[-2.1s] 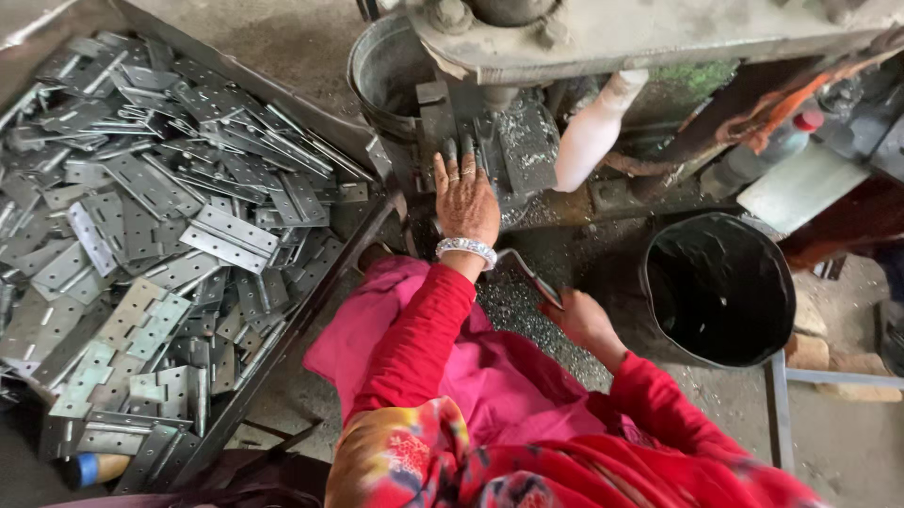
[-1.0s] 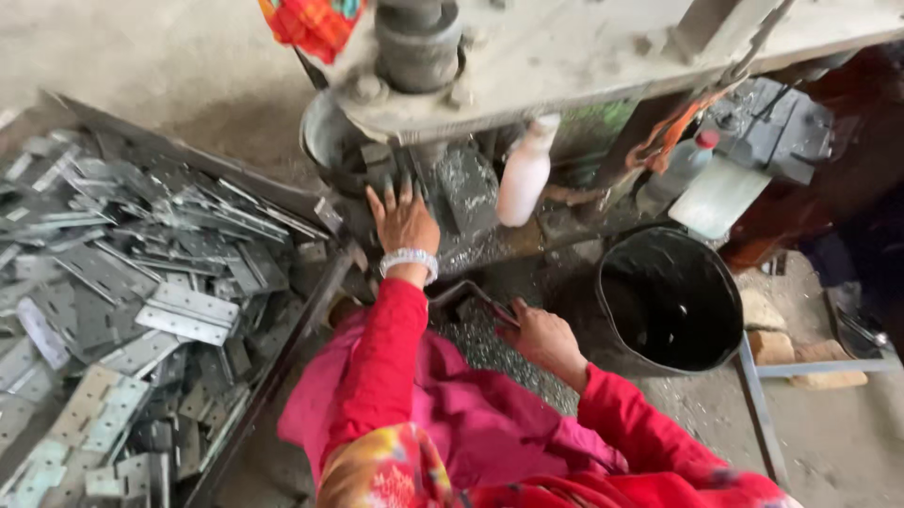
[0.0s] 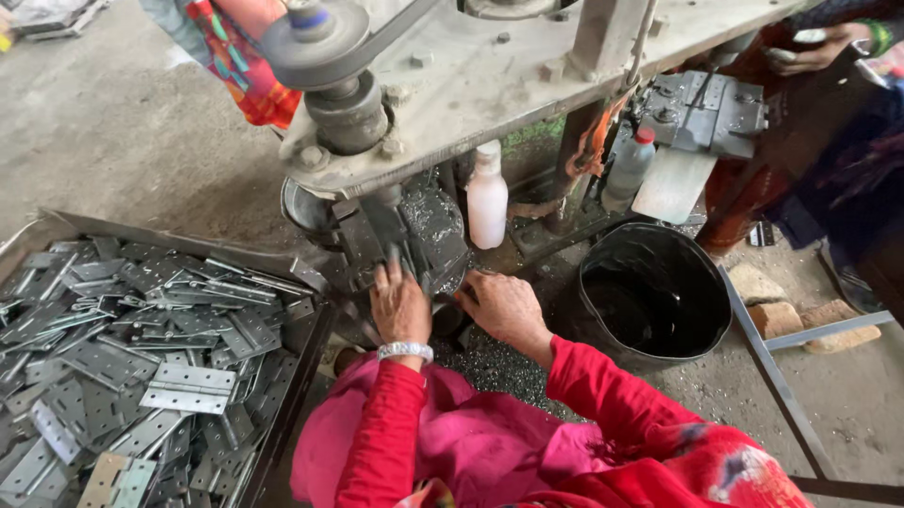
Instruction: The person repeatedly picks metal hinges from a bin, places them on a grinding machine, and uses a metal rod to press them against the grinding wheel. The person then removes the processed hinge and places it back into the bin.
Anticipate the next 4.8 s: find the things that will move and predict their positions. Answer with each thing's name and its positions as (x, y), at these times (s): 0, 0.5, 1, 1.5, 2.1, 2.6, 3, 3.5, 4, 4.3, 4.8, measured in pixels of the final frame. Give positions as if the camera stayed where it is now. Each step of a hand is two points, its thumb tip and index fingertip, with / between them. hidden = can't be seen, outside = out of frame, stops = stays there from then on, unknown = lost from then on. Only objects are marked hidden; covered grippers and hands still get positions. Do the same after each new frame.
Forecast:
bent metal lever rod: (455, 295) (445, 300) (459, 316) (472, 332) (467, 325) (464, 316) (463, 313) (464, 316) (440, 302) stops
steel hinge: (400, 262) (382, 261) (374, 261) (373, 251) (371, 242) (364, 226) stops
steel hinge: hidden hidden hidden hidden hidden hidden hidden hidden (220, 294) (216, 274) (311, 298)
left hand: (414, 281)/(402, 266) (407, 284)/(392, 265) (406, 278)/(391, 262) (411, 274)/(395, 265) (401, 258)/(392, 250) (397, 249)/(387, 241) (393, 243)/(384, 232) (393, 264)/(384, 251) (276, 285)/(260, 292) (255, 290)/(241, 292) (329, 310)/(323, 308)
right hand: (457, 296)/(472, 291) (451, 310)/(465, 291) (467, 333)/(485, 309) (481, 361)/(502, 352) (485, 347)/(504, 337) (483, 344)/(502, 330) (479, 333)/(499, 323) (483, 332)/(492, 313) (461, 292)/(477, 280) (460, 291)/(478, 280) (452, 294)/(472, 288)

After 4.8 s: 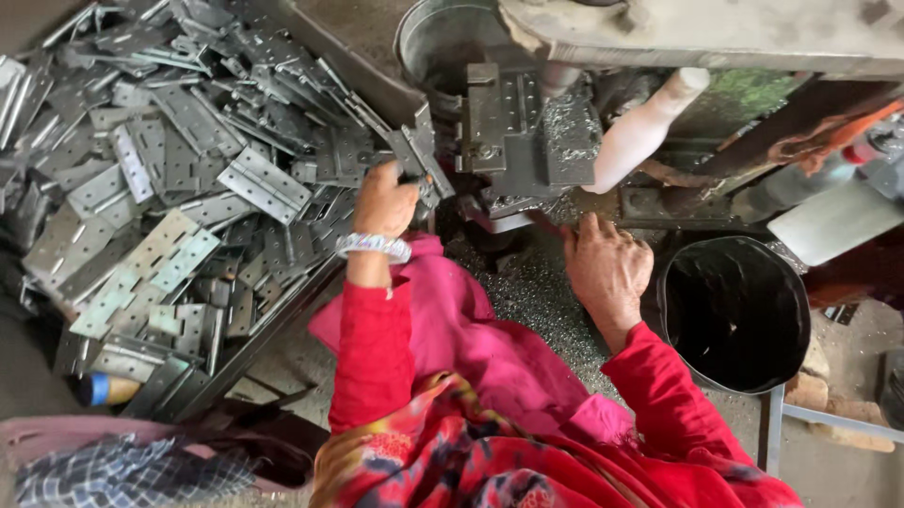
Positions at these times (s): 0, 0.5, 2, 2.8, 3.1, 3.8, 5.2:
bent metal lever rod: (544, 223) (549, 232) (544, 255) (539, 259) (551, 241) (547, 235) (546, 270)
steel hinge: (420, 162) (517, 164) (509, 130) (505, 114) (518, 110) (518, 110) hidden
steel hinge: hidden hidden hidden hidden (496, 191) (518, 166) (514, 128)
left hand: (418, 183)/(410, 177) (517, 186)/(506, 156) (514, 164)/(504, 149) (513, 154)/(505, 134) (508, 215)/(509, 197) (523, 198)/(510, 168) (517, 165)/(507, 139)
right hand: (565, 227)/(589, 231) (555, 252)/(578, 234) (553, 287)/(577, 289) (555, 286)/(579, 264) (566, 235)/(588, 221) (562, 237)/(587, 231) (549, 298)/(567, 302)

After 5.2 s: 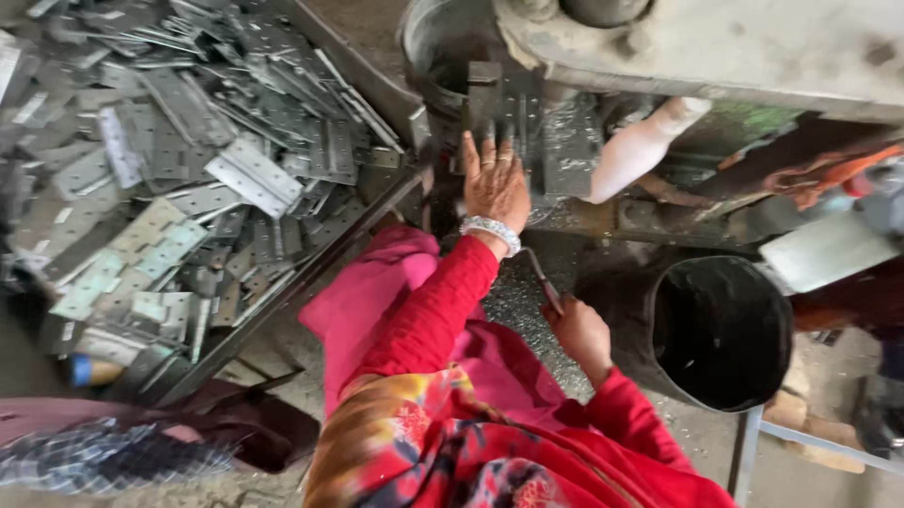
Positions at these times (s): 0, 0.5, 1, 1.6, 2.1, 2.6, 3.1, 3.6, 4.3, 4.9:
bent metal lever rod: (540, 275) (535, 271) (535, 256) (540, 257) (538, 262) (540, 262) (540, 256) (540, 256) (539, 263) (533, 270)
steel hinge: hidden hidden (334, 143) (475, 188) (517, 178) (513, 179) (529, 173) (519, 163) (507, 163) (509, 161)
left hand: (517, 167)/(508, 140) (519, 161)/(512, 142) (355, 167)/(342, 141) (468, 181)/(467, 179) (537, 186)/(540, 168) (514, 208)/(530, 172) (537, 206)/(551, 170) (503, 193)/(533, 165) (523, 191)/(504, 175) (519, 197)/(507, 186)
right hand: (540, 303)/(559, 308) (535, 305)/(552, 307) (550, 272)/(565, 268) (545, 270)/(560, 261) (543, 275)/(558, 267) (544, 275)/(559, 266) (544, 276)/(559, 266) (547, 278)/(563, 268) (540, 279)/(562, 267) (540, 298)/(560, 307)

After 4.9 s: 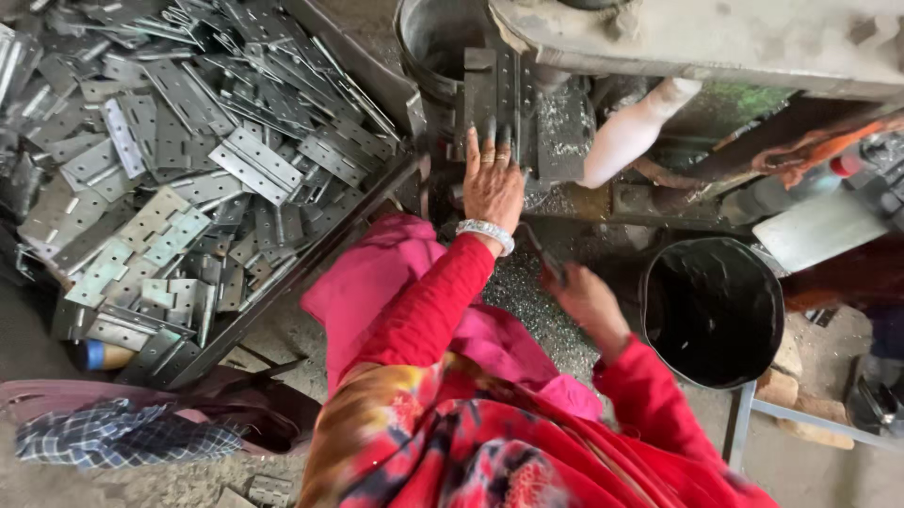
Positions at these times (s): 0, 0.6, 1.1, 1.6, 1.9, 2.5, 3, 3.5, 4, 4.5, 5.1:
steel hinge: (511, 137) (519, 126) (515, 101) (509, 104) (515, 111) (518, 87) (518, 87) hidden hidden hidden hidden
steel hinge: hidden hidden hidden hidden hidden (508, 146) (522, 142) (513, 134) (517, 125) (515, 111) (519, 92)
left hand: (522, 174)/(510, 164) (518, 162)/(523, 126) (519, 144)/(512, 121) (517, 137)/(511, 117) (528, 181)/(510, 143) (523, 160)/(513, 147) (539, 167)/(518, 131) (526, 163)/(509, 133) (527, 159)/(516, 156) (527, 143)/(508, 120) (530, 137)/(513, 113)
right hand: (544, 276)/(564, 286) (552, 271)/(573, 276) (546, 281)/(556, 287) (540, 291)/(559, 296) (556, 243)/(578, 223) (549, 258)/(567, 245) (544, 255)/(571, 243) (548, 261)/(573, 254) (561, 273)/(582, 274) (554, 275)/(570, 279) (547, 286)/(564, 287)

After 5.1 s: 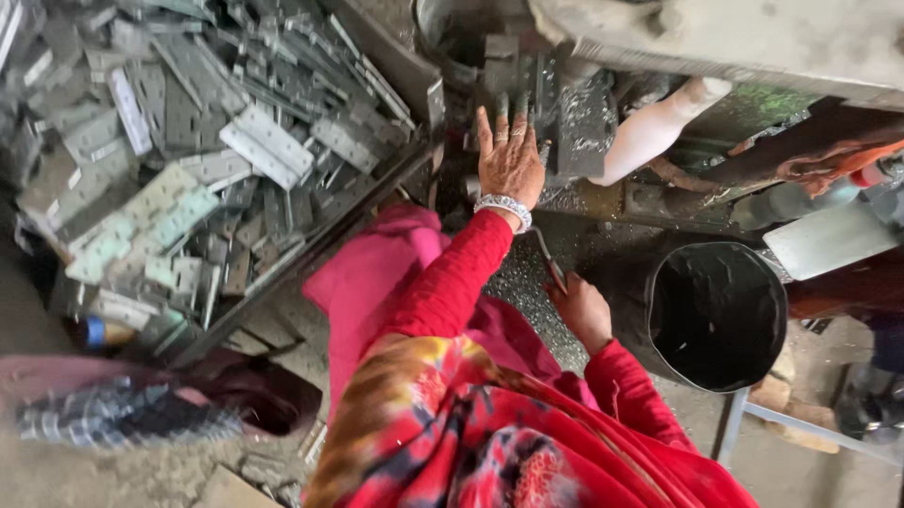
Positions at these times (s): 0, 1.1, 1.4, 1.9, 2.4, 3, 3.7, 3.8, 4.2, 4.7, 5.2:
bent metal lever rod: (547, 255) (550, 238) (551, 241) (552, 237) (552, 253) (556, 241) (546, 253) (554, 250) (553, 238) (554, 230) (553, 267)
steel hinge: hidden (430, 120) (529, 164) (529, 154) (536, 121) (534, 113) (535, 88) (538, 94) stops
left hand: (542, 142)/(527, 117) (409, 126)/(418, 118) (511, 150)/(517, 114) (542, 188)/(519, 178) (542, 162)/(529, 141) (532, 149)/(527, 136) (536, 129)/(528, 112) (538, 135)/(525, 116) (537, 172)/(548, 156) (526, 192)/(521, 169) (535, 176)/(521, 157)
right hand: (548, 292)/(566, 293) (571, 245)/(580, 241) (567, 244)/(579, 239) (563, 247)/(580, 235) (547, 276)/(562, 275) (558, 269)/(581, 271) (539, 283)/(559, 285) (553, 277)/(580, 270) (570, 236)/(592, 220) (568, 235)/(589, 223) (548, 290)/(570, 296)

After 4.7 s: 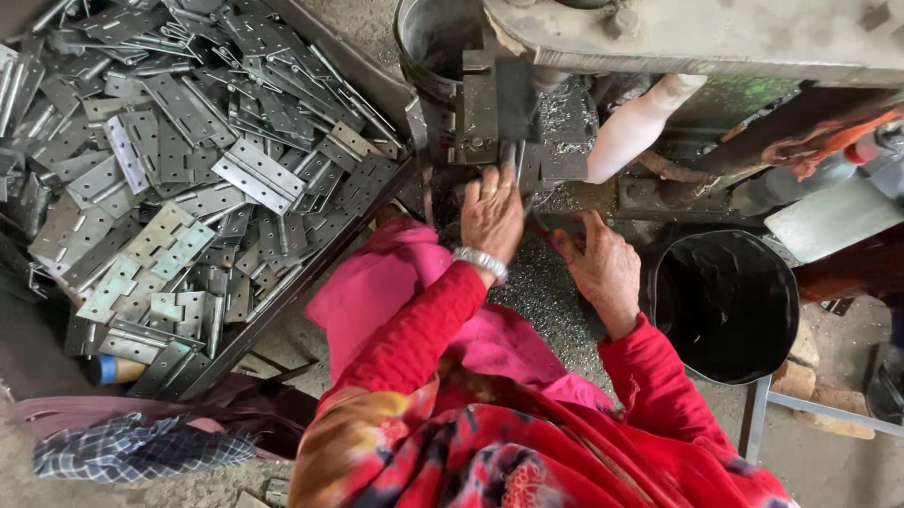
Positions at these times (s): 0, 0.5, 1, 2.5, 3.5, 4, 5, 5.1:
bent metal lever rod: (541, 230) (548, 266) (543, 251) (543, 245) (540, 240) (534, 234) stops
steel hinge: (517, 165) (518, 150) (509, 133) (505, 119) (505, 130) (502, 110) (513, 114) (513, 114)
steel hinge: hidden hidden hidden hidden hidden hidden (395, 173) (462, 170)
left hand: (512, 195)/(506, 173) (519, 179)/(504, 161) (519, 168)/(513, 152) (512, 162)/(500, 144) (506, 182)/(496, 168) (509, 164)/(502, 144) (380, 176)/(383, 171) (444, 185)/(445, 166)
right hand: (555, 233)/(576, 219) (545, 289)/(568, 292) (545, 278)/(570, 278) (551, 270)/(572, 273) (538, 263)/(570, 260) (553, 249)/(579, 239) (565, 226)/(580, 229) (563, 225)/(579, 231)

